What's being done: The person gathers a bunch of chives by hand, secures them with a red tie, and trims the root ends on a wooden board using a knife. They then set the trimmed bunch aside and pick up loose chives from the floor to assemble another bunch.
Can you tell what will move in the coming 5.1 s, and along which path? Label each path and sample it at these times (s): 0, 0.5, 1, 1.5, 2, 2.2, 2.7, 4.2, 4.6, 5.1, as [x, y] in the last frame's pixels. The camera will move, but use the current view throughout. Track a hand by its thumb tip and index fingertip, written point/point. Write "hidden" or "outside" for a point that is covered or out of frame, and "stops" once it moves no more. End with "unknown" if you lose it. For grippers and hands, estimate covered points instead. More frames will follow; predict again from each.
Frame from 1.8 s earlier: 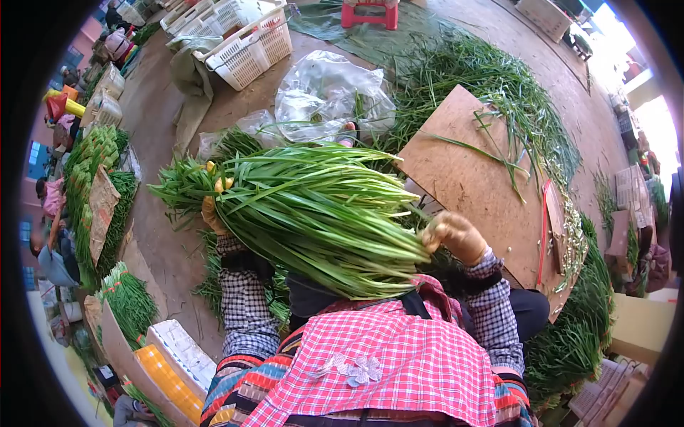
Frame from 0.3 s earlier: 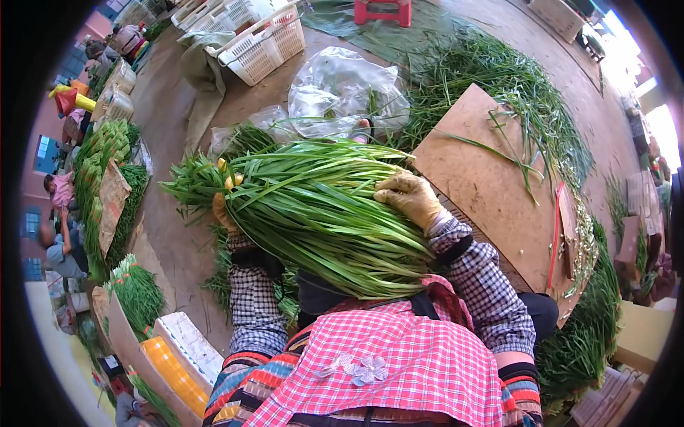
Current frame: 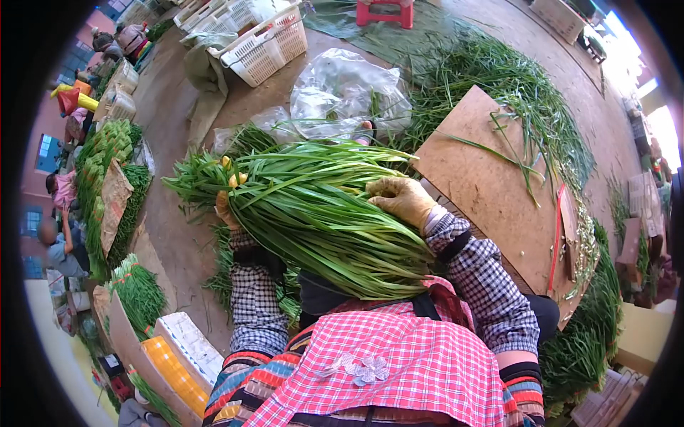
left hand: [223, 194]/[230, 162] [220, 195]/[228, 166] [219, 197]/[230, 177] [220, 196]/[225, 169] [219, 193]/[230, 173] [219, 192]/[231, 172] [221, 192]/[233, 171] [221, 189]/[233, 167] stops
right hand: [370, 202]/[369, 189] [424, 208]/[431, 210] [450, 228]/[454, 222] [421, 206]/[421, 203] [445, 212]/[447, 208] [395, 186]/[393, 173] [361, 182]/[361, 170] [376, 180]/[370, 173] [378, 174]/[374, 173] [403, 173]/[399, 169]

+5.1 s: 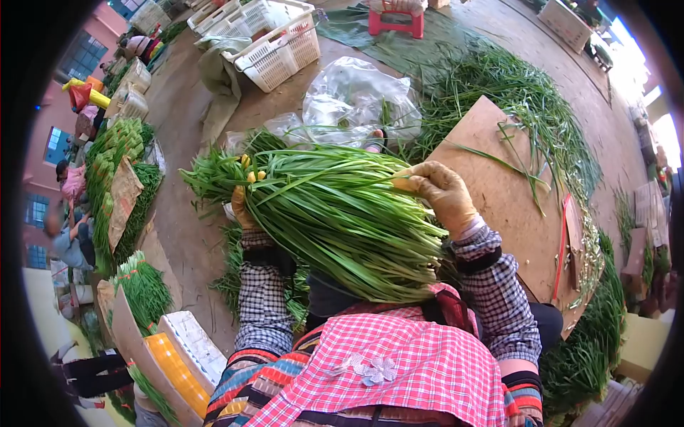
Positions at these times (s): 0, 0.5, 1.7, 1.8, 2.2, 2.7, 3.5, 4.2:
large bunch of green chives: [326, 212] [331, 215] [332, 213] [333, 212] [324, 213] [332, 213] [340, 214] [343, 207]
left hand: [236, 188]/[246, 166] [235, 194]/[248, 177] [233, 196]/[246, 178] [233, 195]/[247, 178] [235, 194]/[248, 178] [235, 192]/[247, 175] [237, 190]/[250, 168] [248, 179]/[261, 169]
right hand: [413, 178]/[410, 175] [452, 215]/[447, 207] [450, 228]/[454, 221] [437, 196]/[438, 183] [424, 208]/[424, 201] [458, 255]/[461, 245] [443, 235]/[440, 223] [442, 254]/[437, 251]

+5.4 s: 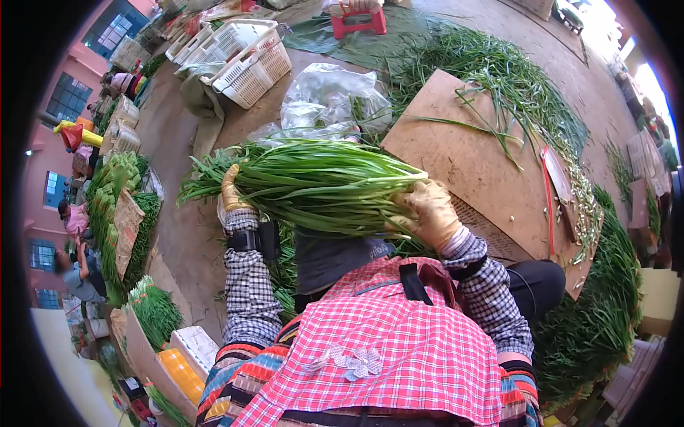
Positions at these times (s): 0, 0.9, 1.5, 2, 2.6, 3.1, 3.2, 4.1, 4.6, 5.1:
right hand: [397, 221]/[397, 198] [384, 236]/[368, 204] [372, 229]/[358, 204] [372, 231]/[359, 205] [457, 254]/[465, 247] [410, 228]/[410, 220] [409, 227]/[412, 224] [417, 231]/[415, 226] [435, 241]/[434, 238] [410, 237]/[406, 228]

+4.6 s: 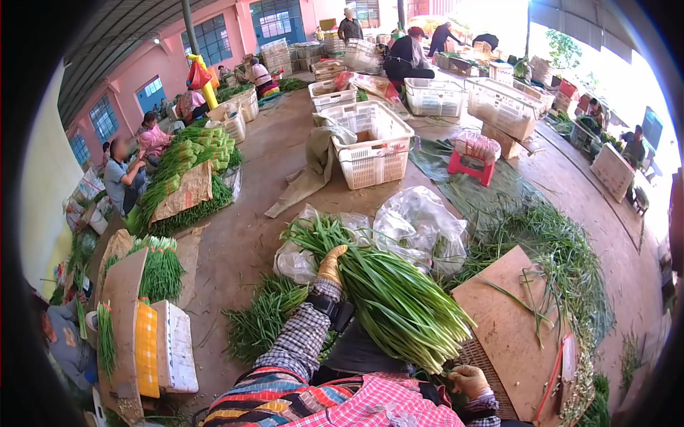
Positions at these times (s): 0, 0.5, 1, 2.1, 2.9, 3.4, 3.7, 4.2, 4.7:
right hand: [453, 378]/[453, 376] [441, 367]/[440, 359] [446, 362]/[441, 352] [439, 358]/[437, 345] [433, 358]/[430, 346] [443, 364]/[441, 357] [466, 390]/[473, 383] [439, 368]/[435, 367] [439, 367]/[436, 369]

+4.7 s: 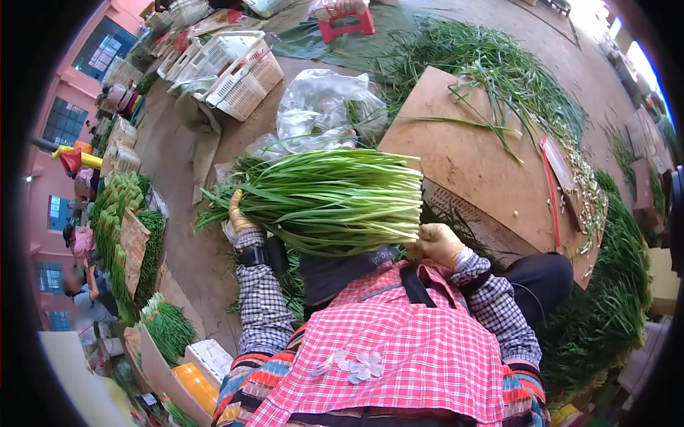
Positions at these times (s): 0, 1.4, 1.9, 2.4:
right hand: [411, 242]/[411, 245] [384, 216]/[386, 211] [455, 252]/[462, 248] [431, 233]/[432, 233]

